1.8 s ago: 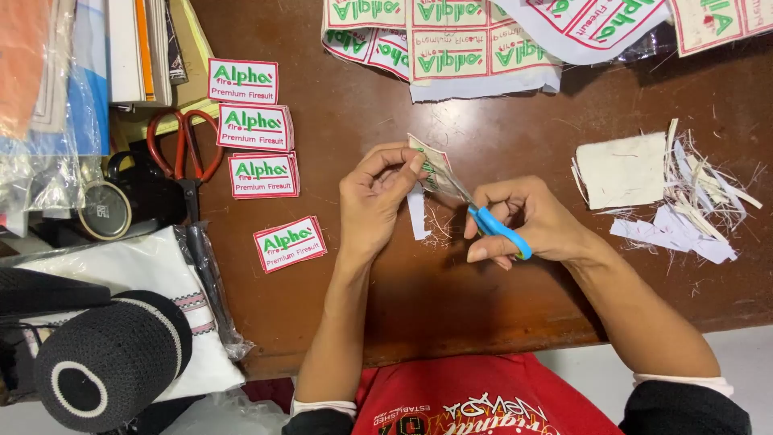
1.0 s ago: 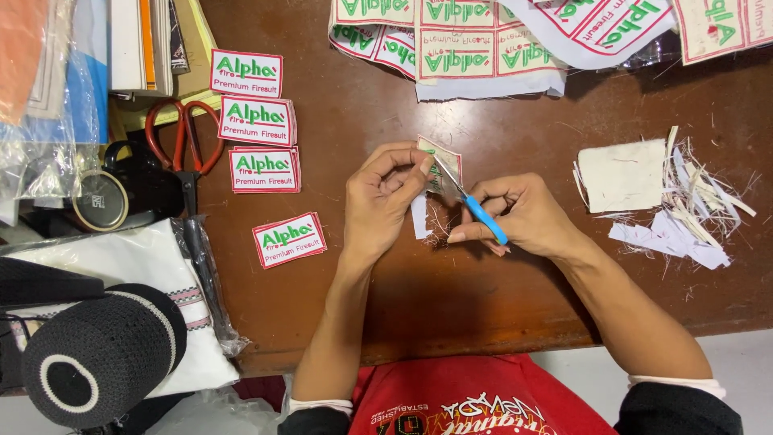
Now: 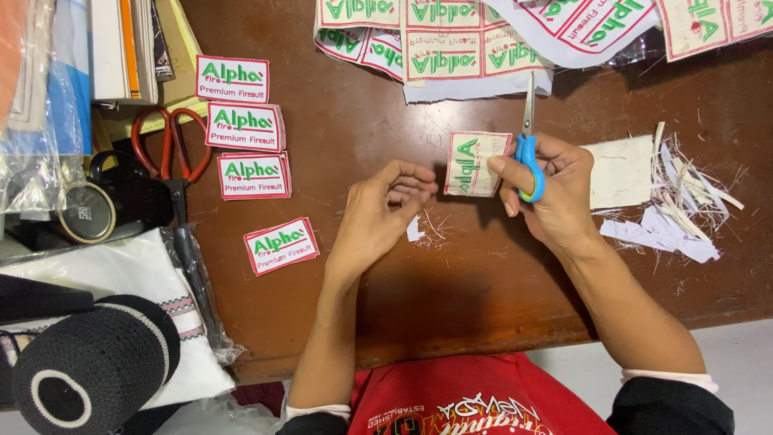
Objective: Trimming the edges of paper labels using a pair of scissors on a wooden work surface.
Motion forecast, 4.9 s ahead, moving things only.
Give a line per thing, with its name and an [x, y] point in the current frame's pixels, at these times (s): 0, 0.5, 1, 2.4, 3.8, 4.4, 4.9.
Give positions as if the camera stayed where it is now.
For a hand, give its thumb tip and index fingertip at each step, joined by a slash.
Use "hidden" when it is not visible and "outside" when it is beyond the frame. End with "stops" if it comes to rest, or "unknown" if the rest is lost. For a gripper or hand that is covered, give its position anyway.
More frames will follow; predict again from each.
blue-handled scissors: [527, 145] [489, 177] [467, 208] [503, 166] [486, 197] [465, 208] [464, 207]
Alpha label with red border: [477, 164] [433, 190] [416, 188] [446, 200] [436, 179] [432, 173] [431, 173]
left hand: [428, 197]/[431, 177] [433, 185]/[427, 166] [420, 173]/[418, 160] [447, 190]/[427, 175] [428, 174]/[425, 163] [422, 172]/[419, 162] [420, 172]/[419, 163]
right hand: [491, 159]/[504, 159] [458, 206]/[469, 196] [454, 247]/[464, 238] [464, 179]/[469, 172] [462, 233]/[472, 220] [450, 249]/[459, 241] [448, 245]/[458, 237]

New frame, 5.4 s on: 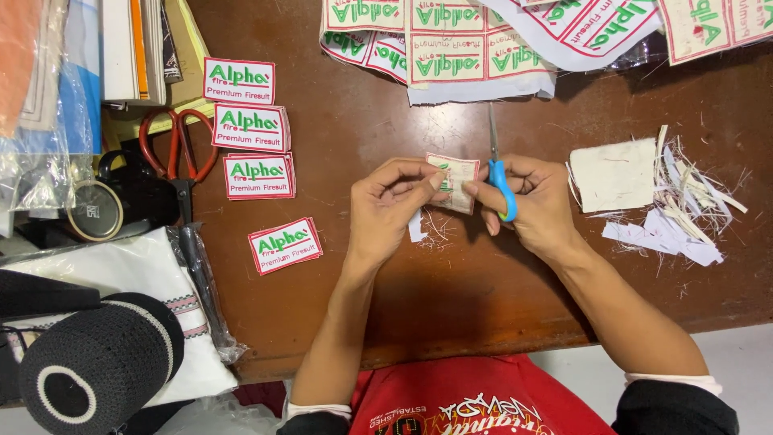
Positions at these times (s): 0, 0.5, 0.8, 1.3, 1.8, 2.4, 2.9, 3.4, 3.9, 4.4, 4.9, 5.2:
blue-handled scissors: [496, 169] [514, 155] [479, 187] [466, 215] [467, 214] [460, 209] [463, 211] [455, 212] [450, 213] [445, 211] [452, 214] [453, 216]
Alpha label with red border: [452, 182] [467, 170] [438, 202] [405, 191] [405, 193] [407, 196] [403, 192] [402, 198] [403, 195] stops
left hand: [443, 180]/[440, 170] [437, 217]/[425, 164] [448, 192]/[445, 171] [419, 177]/[415, 163] [417, 181]/[417, 169] [419, 176]/[415, 164] [415, 174]/[414, 165] [413, 174]/[410, 166] stops
right hand: [467, 185]/[473, 179] [483, 170]/[491, 168] [454, 214]/[462, 206] [456, 259]/[464, 247] [461, 255]/[467, 246] [456, 243]/[451, 235] [458, 248]/[457, 240] [452, 247]/[448, 241] [440, 249]/[440, 237] [430, 251]/[430, 229] [440, 254]/[446, 240] [444, 259]/[450, 244]

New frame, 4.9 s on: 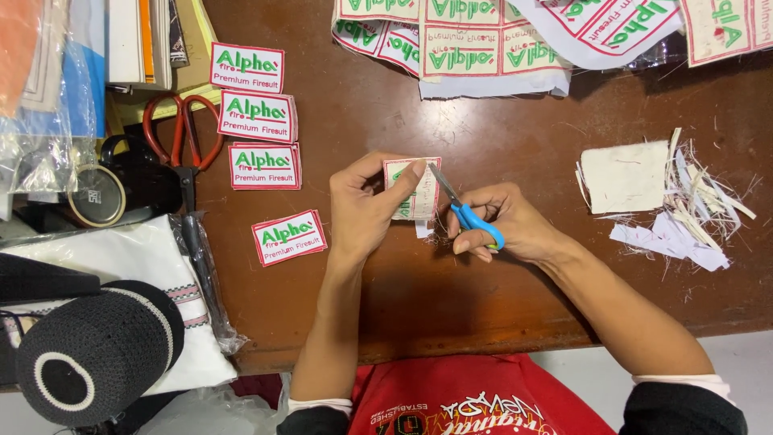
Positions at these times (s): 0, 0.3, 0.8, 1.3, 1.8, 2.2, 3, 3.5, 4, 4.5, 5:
blue-handled scissors: [461, 211] [463, 214] [512, 174] [515, 185] [515, 182] [517, 182] [508, 194] [508, 193] [506, 196] [487, 206] [480, 203]
Alpha label with red border: [412, 188] [412, 187] [453, 199] [473, 168] [473, 170] [470, 174] [466, 173] [463, 174] [459, 178] [438, 165] [433, 163]
left hand: [425, 165]/[421, 166] [422, 165]/[420, 162] [461, 191]/[454, 162] [480, 183]/[476, 175] [472, 180]/[471, 179] [464, 182]/[464, 176] [469, 193]/[467, 184] [468, 194]/[468, 185] [467, 194]/[467, 184] [439, 171]/[441, 165] [438, 168]/[439, 163]
right hand: [449, 252]/[455, 237] [453, 257]/[459, 242] [476, 190]/[483, 179] [482, 188]/[495, 182] [481, 185]/[493, 180] [482, 189]/[494, 180] [476, 192]/[489, 185] [475, 192]/[487, 187] [472, 192]/[483, 187] [475, 255]/[482, 234] [469, 248]/[475, 233]

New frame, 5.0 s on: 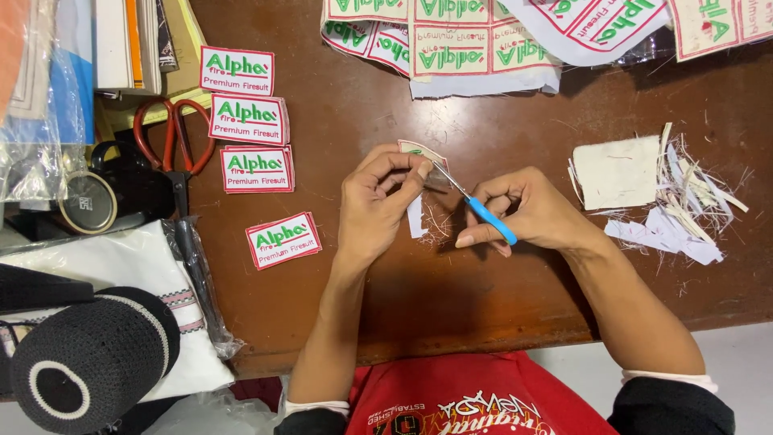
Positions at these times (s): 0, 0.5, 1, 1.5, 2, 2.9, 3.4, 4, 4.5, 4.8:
blue-handled scissors: [472, 202] [483, 192] [529, 141] [529, 147] [480, 206] [492, 189] [497, 170] [506, 185] [494, 227] [507, 179]
Alpha label with red border: [424, 163] [424, 161] [476, 162] [474, 175] [415, 188] [415, 193] [434, 195] [456, 178] [449, 193] [434, 179]
left hand: [429, 167]/[430, 162] [425, 168]/[425, 163] [454, 187]/[455, 197] [459, 214]/[440, 153] [429, 169]/[427, 163] [425, 170]/[425, 163] [442, 177]/[438, 160] [450, 201]/[449, 198] [447, 196]/[434, 140] [437, 183]/[413, 131]
right hand: [462, 247]/[467, 232] [464, 237]/[468, 216] [495, 158]/[501, 153] [493, 167]/[504, 164] [466, 251]/[473, 237] [469, 227]/[473, 216] [464, 194]/[466, 187] [474, 193]/[482, 180] [457, 218]/[467, 213] [467, 197]/[473, 174]

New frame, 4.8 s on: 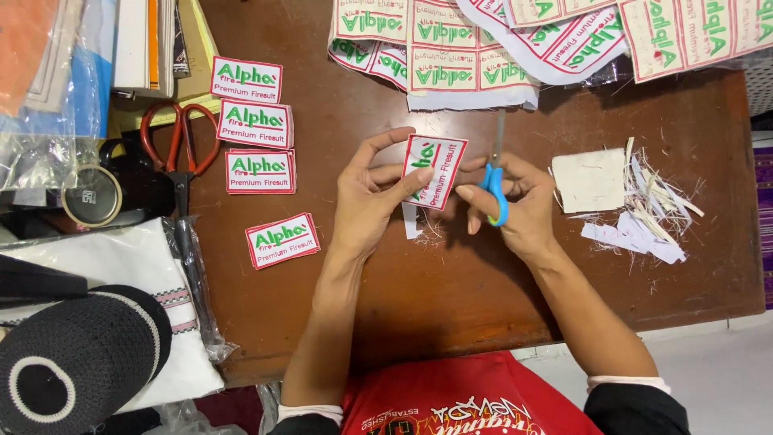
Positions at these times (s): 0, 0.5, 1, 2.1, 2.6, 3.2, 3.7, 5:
blue-handled scissors: [495, 173] [499, 166] [500, 168] [494, 179] [458, 202] [487, 180] [532, 152] [519, 163]
Alpha label with red border: [431, 172] [426, 166] [452, 171] [438, 158] [427, 150] [427, 148] [491, 145] [440, 154]
left hand: [434, 174]/[412, 130] [429, 169]/[406, 134] [457, 195]/[457, 165] [429, 162]/[432, 160] [420, 154]/[425, 155] [418, 152]/[422, 152] [458, 198]/[459, 195] [422, 161]/[413, 144]
right hand: [460, 190]/[465, 170] [465, 175]/[466, 168] [467, 176]/[468, 177] [464, 203]/[475, 203] [445, 232]/[452, 230] [456, 201]/[462, 186] [496, 156]/[504, 158] [482, 171]/[488, 154]

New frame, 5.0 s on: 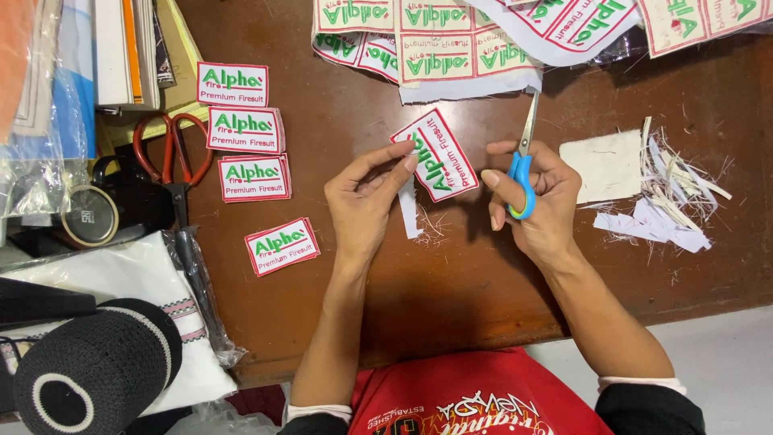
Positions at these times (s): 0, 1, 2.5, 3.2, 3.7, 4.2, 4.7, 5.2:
blue-handled scissors: [522, 161] [497, 187] [453, 214] [452, 213] [455, 210] [455, 207] stops
Alpha label with red border: [436, 155] [454, 172] [439, 153] [439, 146] [436, 133] stops
left hand: [416, 163]/[407, 145] [427, 177]/[430, 167] [406, 170]/[407, 165] [408, 168]/[407, 163] [413, 161]/[413, 155] stops
right hand: [482, 170]/[488, 151] [469, 204]/[472, 200] [438, 250]/[447, 241] [439, 250]/[449, 240] [444, 240]/[453, 237] [456, 228]/[453, 238] [459, 226]/[454, 238] [450, 228]/[455, 232]

